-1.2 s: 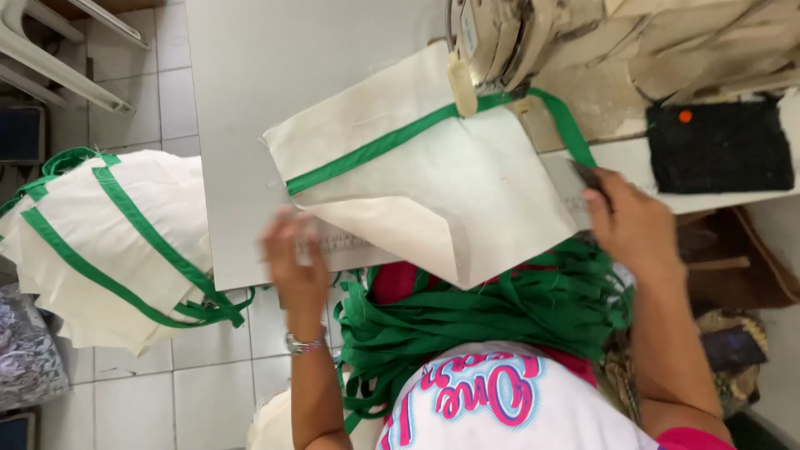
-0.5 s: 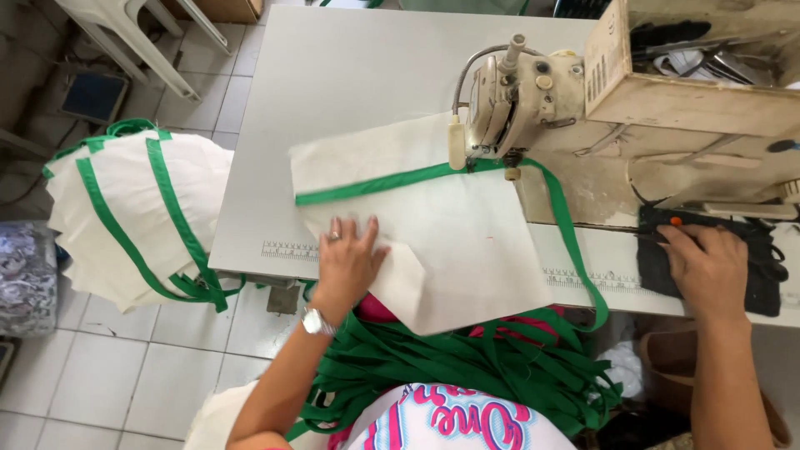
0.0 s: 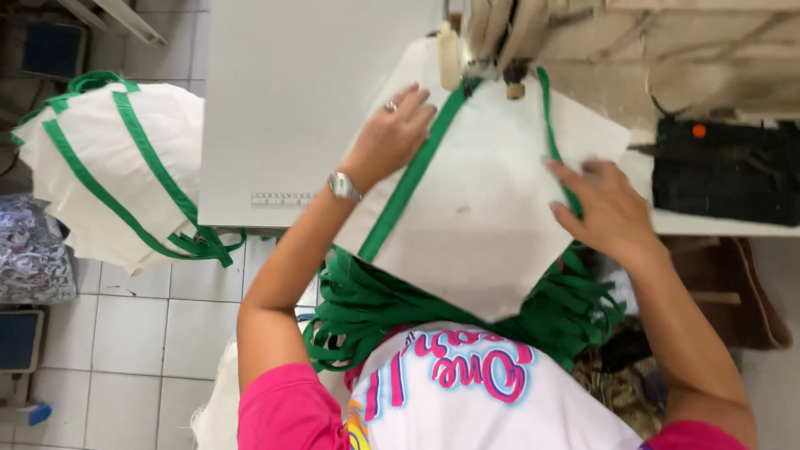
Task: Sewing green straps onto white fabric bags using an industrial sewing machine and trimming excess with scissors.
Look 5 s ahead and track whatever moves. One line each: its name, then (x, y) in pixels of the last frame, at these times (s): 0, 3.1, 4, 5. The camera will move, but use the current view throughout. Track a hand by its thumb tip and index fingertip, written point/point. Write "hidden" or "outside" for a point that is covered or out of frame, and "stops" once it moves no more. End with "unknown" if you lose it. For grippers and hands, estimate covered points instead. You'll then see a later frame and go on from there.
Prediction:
white fabric bag panel: (475, 188) (512, 178) (515, 162) (518, 137)
green strap: (431, 144) (460, 179) (460, 170) (465, 156)
left hand: (423, 127)/(431, 113) (464, 147)/(465, 119) (466, 188)/(468, 147) (470, 149)/(464, 126)
right hand: (555, 208)/(552, 162) (778, 108)/(762, 116) (460, 248)/(464, 224) (467, 215)/(473, 198)

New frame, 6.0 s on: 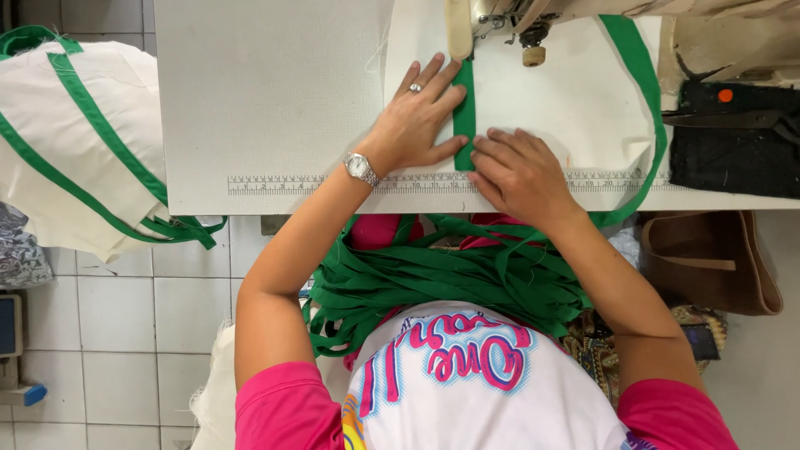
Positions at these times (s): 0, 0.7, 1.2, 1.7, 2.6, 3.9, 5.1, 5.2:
white fabric bag panel: (519, 75) (532, 51) (518, 40) (461, 54) (367, 76) (435, 179) (446, 332) (446, 332)
green strap: (464, 112) (460, 86) (634, 96) (609, 104) (565, 117) (494, 166) (462, 437) (426, 420)
left hand: (466, 139)/(459, 101) (464, 90)/(461, 21) (466, 67)/outside unknown
right hand: (469, 172)/(474, 158) (475, 130)/(476, 108) (482, 129)/(484, 111) (485, 126)/(487, 104) (570, 162)/(585, 150) (499, 228)/(515, 222) (494, 426)/(461, 372) (452, 429)/(418, 388)

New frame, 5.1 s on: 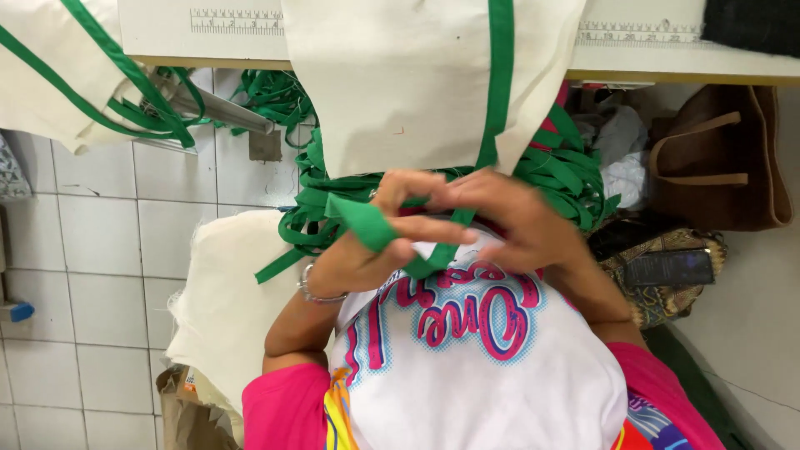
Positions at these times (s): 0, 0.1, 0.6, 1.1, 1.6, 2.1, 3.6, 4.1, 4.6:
white fabric bag panel: (419, 69) (419, 69) (419, 69) (419, 69) (419, 69) (419, 69) outside outside outside
green strap: (444, 250) (404, 238) (444, 245) (390, 269) (415, 280) (420, 90) (394, 76) (402, 69) (405, 63)
left hand: (396, 255)/(460, 239) (443, 269)/(489, 231) (190, 308)/(231, 264) (15, 233)/(27, 228) (325, 20)/(354, 45) outside outside outside outside
right hand: (481, 248)/(448, 198) (434, 268)/(399, 224) (596, 198)/(578, 180) (499, 289)/(482, 272) (540, 207)/(514, 186) (414, 122)/(413, 98) outside unknown

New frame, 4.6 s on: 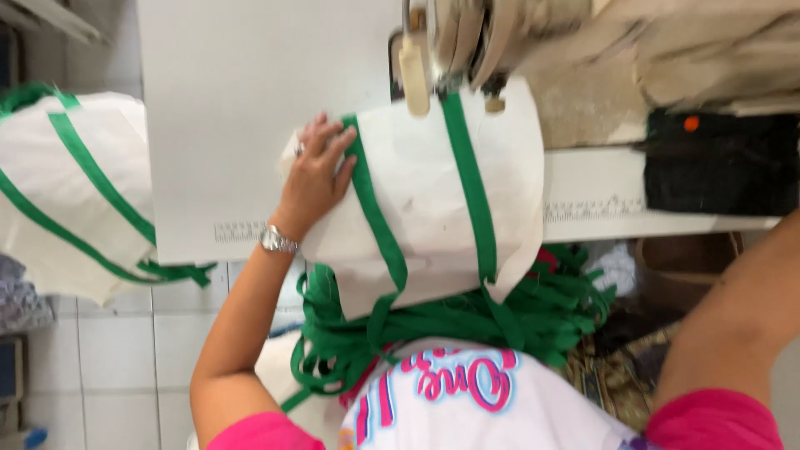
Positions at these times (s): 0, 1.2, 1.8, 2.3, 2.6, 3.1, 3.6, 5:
white fabric bag panel: (419, 200) (458, 194) (476, 188) (483, 187) (482, 186) (487, 185) (483, 200) (475, 200)
green strap: (392, 256) (430, 249) (449, 242) stops
black scissors: (731, 150) (731, 150) (731, 150) (731, 150) (731, 150) (728, 150) (726, 151) (565, 126)
left hand: (356, 158)/(357, 134) (401, 140)/(405, 118) (428, 145)/(424, 106) (434, 142)/(433, 100) (434, 142)/(433, 102) (433, 138)/(434, 105) (434, 140)/(435, 107) (464, 145)/(461, 150)

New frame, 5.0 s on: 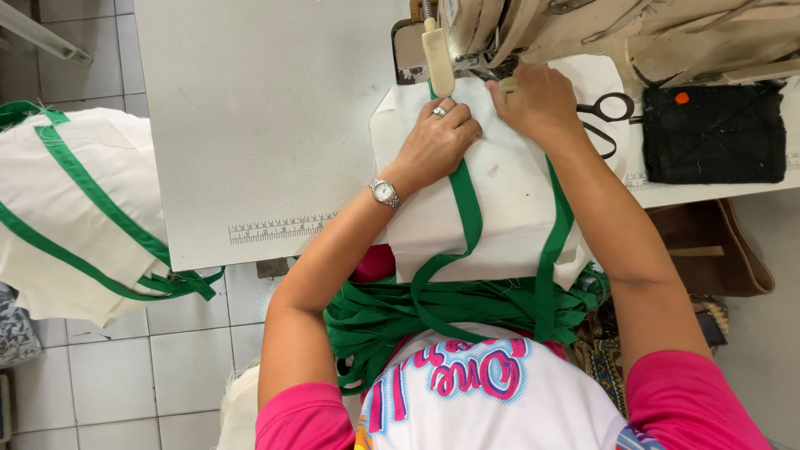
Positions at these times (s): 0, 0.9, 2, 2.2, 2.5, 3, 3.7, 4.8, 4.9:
white fabric bag panel: (500, 175) (502, 178) (492, 180) (491, 178) (493, 178) (501, 177) (507, 188) (515, 221) (513, 207)
green strap: (471, 225) (470, 227) (467, 228) (468, 227) (466, 227) (466, 230) (470, 249) (457, 294) (459, 286)
black scissors: (569, 106) (584, 99) (585, 112) (566, 115) (576, 134) (655, 115) (738, 145) stops
left hand: (476, 129)/(473, 134) (481, 144)/(484, 123) (475, 140)/(474, 136) (475, 142)/(475, 135) (473, 145)/(483, 128) (488, 159)/(499, 115) (451, 228)/(461, 219) (451, 254)/(466, 252) (458, 263)/(468, 251)
right hand: (490, 83)/(521, 92) (540, 93)/(559, 83) (496, 106)/(526, 93) (488, 100)/(520, 80) (513, 94)/(529, 101) (621, 100)/(626, 84) (529, 223)/(522, 204) (505, 246)/(488, 238) (503, 245)/(489, 240)

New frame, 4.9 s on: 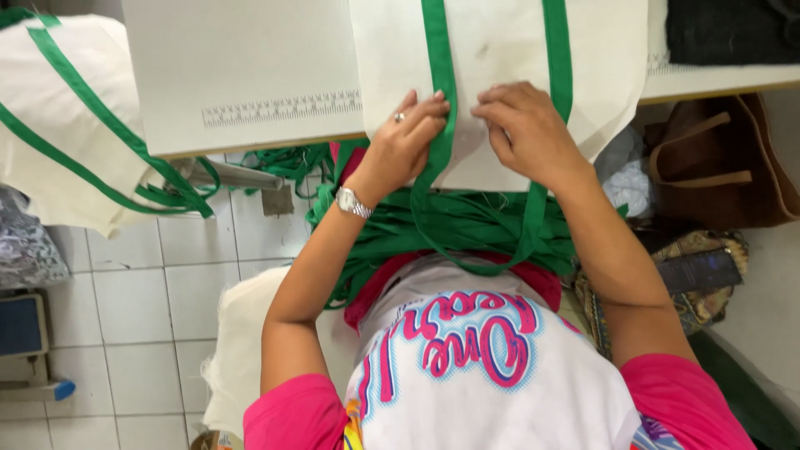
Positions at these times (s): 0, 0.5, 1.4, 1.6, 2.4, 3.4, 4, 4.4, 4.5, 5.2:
white fabric bag panel: (498, 69) (495, 71) (498, 52) (497, 41) (491, 4) outside outside outside outside outside
green strap: (435, 162) (434, 158) (450, 140) (447, 127) (430, 98) (443, 113) (400, 93) (426, 124) (431, 131) (435, 129)
left hand: (433, 134)/(446, 124) (432, 132)/(443, 120) (445, 53)/(434, 9) (445, 56)/outside outside (429, 61)/(444, 44) (415, 34)/(421, 20) (431, 67)/(438, 63) (431, 78)/(440, 68) (429, 78)/(437, 71)
right hand: (487, 121)/(472, 115) (484, 118)/(469, 113) (481, 120)/(456, 105) (482, 121)/(455, 101) (435, 67)/(443, 18) outside outside outside outside (440, 54)/(432, 55)

